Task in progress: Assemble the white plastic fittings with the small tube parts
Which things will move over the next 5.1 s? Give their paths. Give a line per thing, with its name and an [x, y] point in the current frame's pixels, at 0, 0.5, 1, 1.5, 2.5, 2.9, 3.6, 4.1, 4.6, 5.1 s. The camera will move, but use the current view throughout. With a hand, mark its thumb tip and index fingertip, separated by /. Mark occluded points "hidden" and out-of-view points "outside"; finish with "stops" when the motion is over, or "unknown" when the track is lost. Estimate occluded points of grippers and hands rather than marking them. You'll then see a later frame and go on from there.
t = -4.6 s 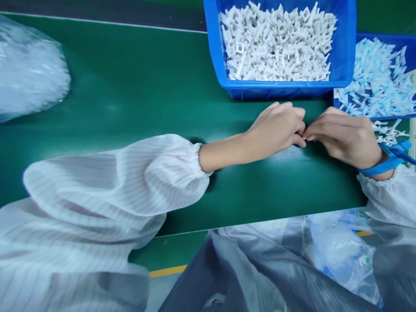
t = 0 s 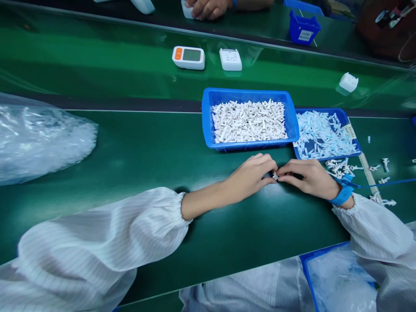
white plastic fitting: [275, 176] [274, 174] [275, 174] [276, 173] [278, 174] [280, 173] [282, 172] stops
left hand: [274, 178]/[272, 178] [270, 170]/[276, 174] [275, 174]/[274, 175] [277, 174]/[274, 176] [276, 174]/[276, 179] [277, 174]/[277, 177] [279, 171]/[280, 176] [280, 171]/[281, 175] stops
right hand: [277, 177]/[273, 178] [278, 179]/[274, 179] [281, 174]/[277, 176] [279, 173]/[274, 175] [286, 168]/[275, 176] [288, 167]/[275, 176] [286, 168]/[279, 178] [292, 165]/[281, 175] [292, 166]/[281, 175] [289, 165]/[276, 175]

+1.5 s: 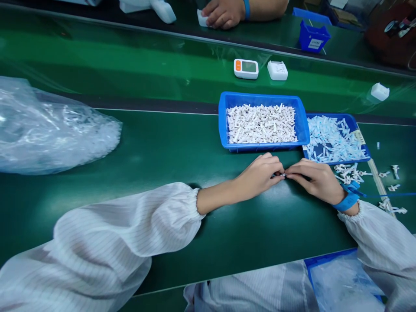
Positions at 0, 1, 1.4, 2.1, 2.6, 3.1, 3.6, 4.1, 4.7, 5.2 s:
white plastic fitting: [283, 175] [286, 176] [288, 176] [290, 175] [291, 174] [291, 173] [292, 173] [291, 173] [291, 174] [285, 178]
left hand: [284, 176]/[280, 179] [284, 177]/[282, 181] [284, 176]/[284, 180] [286, 173]/[287, 178] [287, 173]/[288, 178] [288, 174]/[288, 177] [289, 174]/[290, 176] [288, 174]/[287, 178] [287, 174]/[287, 177] [279, 160]/[291, 159]
right hand: [287, 175]/[281, 177] [294, 171]/[282, 178] [296, 170]/[283, 178] [295, 171]/[286, 181] [300, 168]/[288, 177] [300, 168]/[288, 177] [297, 167]/[283, 177] [294, 173]/[285, 174] [292, 172]/[292, 178] [291, 174]/[283, 181]

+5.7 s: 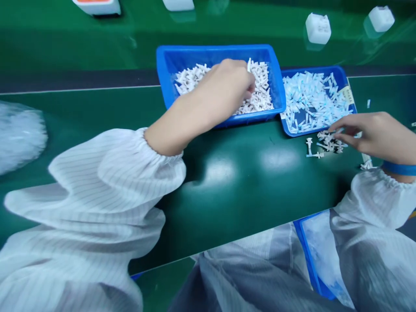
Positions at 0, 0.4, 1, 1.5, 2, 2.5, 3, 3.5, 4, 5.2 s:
white plastic fitting: hidden hidden [283, 126] [274, 157] [271, 152] [272, 151] [273, 151] [275, 151] [277, 153] [280, 151]
right hand: [333, 136]/[326, 136] [337, 122]/[334, 117] [316, 112]/[312, 112] [311, 114]/[309, 116] [313, 111]/[312, 111] [276, 148]/[269, 155] [275, 147]/[269, 156] [276, 142]/[271, 153] [279, 144]/[273, 152] [280, 144]/[279, 154]

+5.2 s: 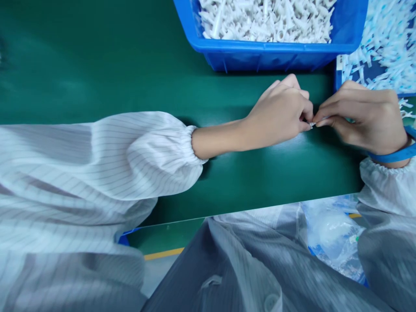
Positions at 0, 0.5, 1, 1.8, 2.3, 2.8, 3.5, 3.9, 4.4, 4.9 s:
white plastic fitting: [312, 125] [314, 123] [317, 122] [318, 120] [321, 118] [321, 119] [320, 120] [314, 119] [304, 120] [301, 124]
left hand: [304, 124]/[307, 129] [305, 122]/[307, 126] [309, 116]/[310, 124] [314, 117]/[313, 123] [313, 115]/[316, 125] [314, 116]/[317, 124] [313, 118]/[311, 124] [310, 117]/[307, 124] [301, 122]/[292, 127] [299, 124]/[291, 130]
right hand: [320, 114]/[313, 127] [323, 116]/[314, 126] [327, 115]/[314, 123] [330, 110]/[317, 122] [331, 120]/[320, 120] unknown

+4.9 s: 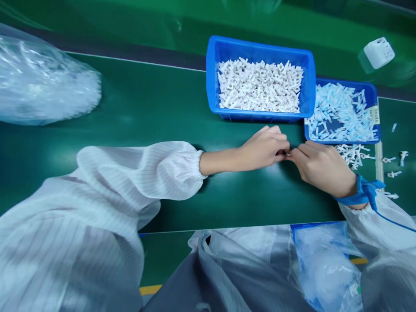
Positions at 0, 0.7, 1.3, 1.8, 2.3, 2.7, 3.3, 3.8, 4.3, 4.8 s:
white plastic fitting: [287, 155] [289, 154] [295, 146] [296, 150] [297, 154] [293, 152] [289, 154] [292, 155] [292, 150] [335, 158]
small light blue tube: hidden hidden [311, 145] [306, 150] [304, 154] [299, 154] [297, 155] [295, 156] [320, 157] [343, 158]
left hand: [285, 155]/[279, 159] [290, 154]/[281, 158] [298, 150]/[298, 150] [300, 154]/[295, 157] [309, 162]/[292, 161] [309, 160]/[293, 154] [295, 160]/[289, 160] [304, 162]/[288, 163] [307, 154]/[287, 157] [295, 150]/[308, 129]
right hand: [291, 155]/[292, 162] [296, 153]/[295, 164] [299, 146]/[298, 155] [296, 151]/[294, 153] [301, 157]/[296, 160] [298, 155]/[293, 159] [292, 158]/[290, 162] [292, 154]/[284, 159] [291, 151]/[286, 155] [338, 162]/[340, 167]

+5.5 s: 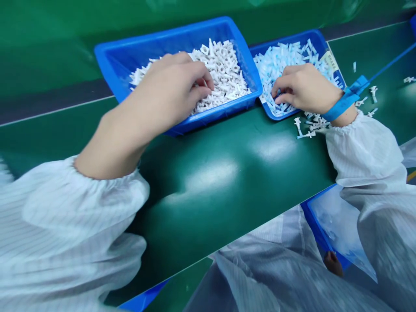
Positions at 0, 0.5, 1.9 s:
small light blue tube: hidden [288, 92] [275, 132]
left hand: [222, 85]/[213, 94] [218, 76]/[211, 94] [258, 140]/[259, 144]
right hand: [273, 103]/[274, 98] [287, 87]/[285, 91] [271, 137]/[270, 142]

